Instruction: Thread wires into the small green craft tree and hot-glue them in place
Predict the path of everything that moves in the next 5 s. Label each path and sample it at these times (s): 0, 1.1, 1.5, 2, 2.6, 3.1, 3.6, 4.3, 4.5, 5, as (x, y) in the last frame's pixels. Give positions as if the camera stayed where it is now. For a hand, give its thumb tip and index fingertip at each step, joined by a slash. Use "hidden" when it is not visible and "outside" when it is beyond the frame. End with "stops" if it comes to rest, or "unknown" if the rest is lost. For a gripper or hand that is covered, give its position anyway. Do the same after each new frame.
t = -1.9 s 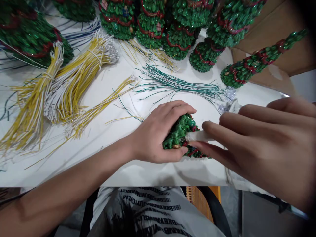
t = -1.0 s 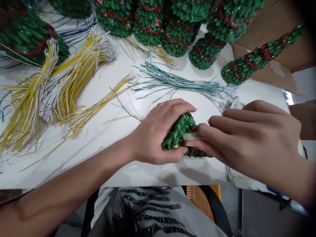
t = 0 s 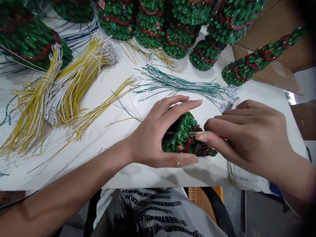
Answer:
small green craft tree with red garland: (187, 136) (190, 134) (190, 134) (190, 133) (189, 133) (188, 133) (188, 133) (189, 133) (188, 133) (196, 130)
white-handled pointed tool: (203, 134) (215, 181) (218, 186) (225, 156) (216, 157) (215, 157) (209, 157) (211, 158) (211, 158) (209, 156)
left hand: (199, 167)/(203, 108) (179, 140)/(175, 148) (179, 139)/(176, 151) (174, 139)/(172, 150) (175, 138)/(173, 150) (175, 138)/(174, 149) (175, 138)/(171, 149) (175, 138)/(172, 148) (175, 138)/(170, 148) (177, 135)/(182, 125)
right hand: (194, 137)/(218, 140) (198, 155)/(192, 141) (196, 160)/(192, 145) (209, 153)/(214, 149) (204, 153)/(207, 150) (204, 154)/(207, 149) (197, 150)/(200, 147) (199, 151)/(205, 150) (197, 152)/(204, 150) (198, 149)/(204, 146)

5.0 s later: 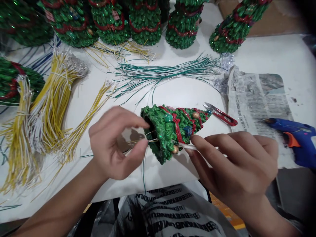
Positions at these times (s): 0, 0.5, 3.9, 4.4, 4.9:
small green craft tree with red garland: (172, 128) (174, 130) (168, 132) (168, 133) (165, 133)
white-handled pointed tool: (200, 149) (199, 149) hidden (203, 136) hidden
left hand: (152, 139)/(154, 127) (178, 161)/(180, 122) (180, 166)/(179, 122) (180, 167)/(180, 123) (173, 163)/(176, 115)

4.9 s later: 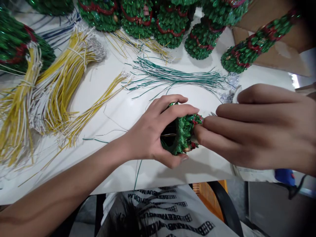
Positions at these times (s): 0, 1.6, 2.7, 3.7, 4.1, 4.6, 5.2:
small green craft tree with red garland: (182, 132) (185, 131) (191, 128) (192, 128) (202, 126) (202, 126) (197, 125)
white-handled pointed tool: hidden hidden (199, 144) (210, 149) (206, 161) (209, 145) (204, 143)
left hand: (184, 162)/(200, 116) (184, 160)/(197, 117) (189, 157)/(198, 114) (188, 167)/(203, 112) (180, 152)/(194, 156) (130, 108)/(123, 107) (161, 140)/(164, 128)

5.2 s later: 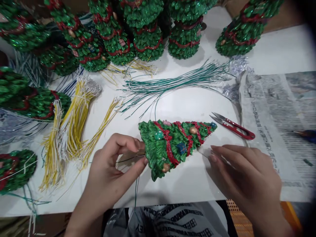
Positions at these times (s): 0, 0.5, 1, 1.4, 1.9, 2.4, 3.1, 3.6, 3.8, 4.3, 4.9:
small green craft tree with red garland: (172, 144) (171, 147) (170, 147) (154, 149) (147, 150) (157, 156) (157, 159) stops
white-handled pointed tool: (207, 152) (205, 152) (204, 153) (213, 145) hidden hidden hidden hidden hidden (216, 150) (216, 150)
small bundle of yellow and white wires: (101, 128) (101, 128) (101, 128) (101, 128) (101, 128) (101, 128) (101, 128) (101, 125) (101, 125) (90, 119) outside
left hand: (145, 161)/(138, 153) (157, 159)/(141, 163) (152, 160)/(134, 172) (130, 157)/(116, 165) (119, 175)/(120, 171) (119, 170)/(130, 163) (120, 151)/(126, 152) (107, 125)/(102, 120) (108, 128)/(104, 122) (101, 121)/(95, 117) (17, 43)/(11, 44)
right hand: (214, 158)/(212, 151) (211, 158)/(208, 151) (207, 158)/(207, 150) (217, 154)/(217, 146) (187, 147)/(182, 133) (199, 165)/(194, 147) (205, 164)/(205, 149) (208, 166)/(207, 151) (208, 166)/(206, 153) (209, 166)/(205, 153) (207, 165)/(203, 153)

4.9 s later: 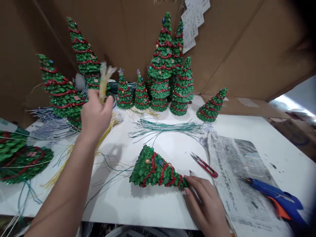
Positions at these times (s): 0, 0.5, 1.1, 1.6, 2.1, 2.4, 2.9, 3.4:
small bundle of yellow and white wires: (102, 92) (160, 140) (159, 143) stops
left hand: (115, 101)/(109, 99) (168, 145)/(167, 142) (166, 131)/(162, 134) (166, 137)/(166, 137) (165, 133)/(166, 134) (163, 132)/(165, 133) (165, 133)/(166, 134) (157, 141)/(158, 135)
right hand: (188, 190)/(185, 179) (188, 188)/(185, 178) (191, 185)/(188, 178) (192, 186)/(190, 181) (192, 186)/(188, 182) (194, 184)/(191, 180) (185, 130)/(184, 128) (181, 131)/(182, 129)

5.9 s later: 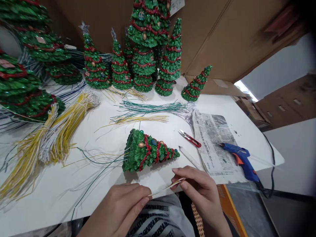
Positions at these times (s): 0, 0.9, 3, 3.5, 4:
single yellow and white wire pair: (165, 188) (162, 187) (201, 173) (198, 166) (192, 172)
left hand: (145, 196)/(153, 202) (141, 192)/(148, 198) unknown
right hand: (179, 183)/(172, 174) (174, 182)/(168, 185) (171, 179)/(167, 169) (171, 163)/(168, 158) (168, 166)/(162, 163)

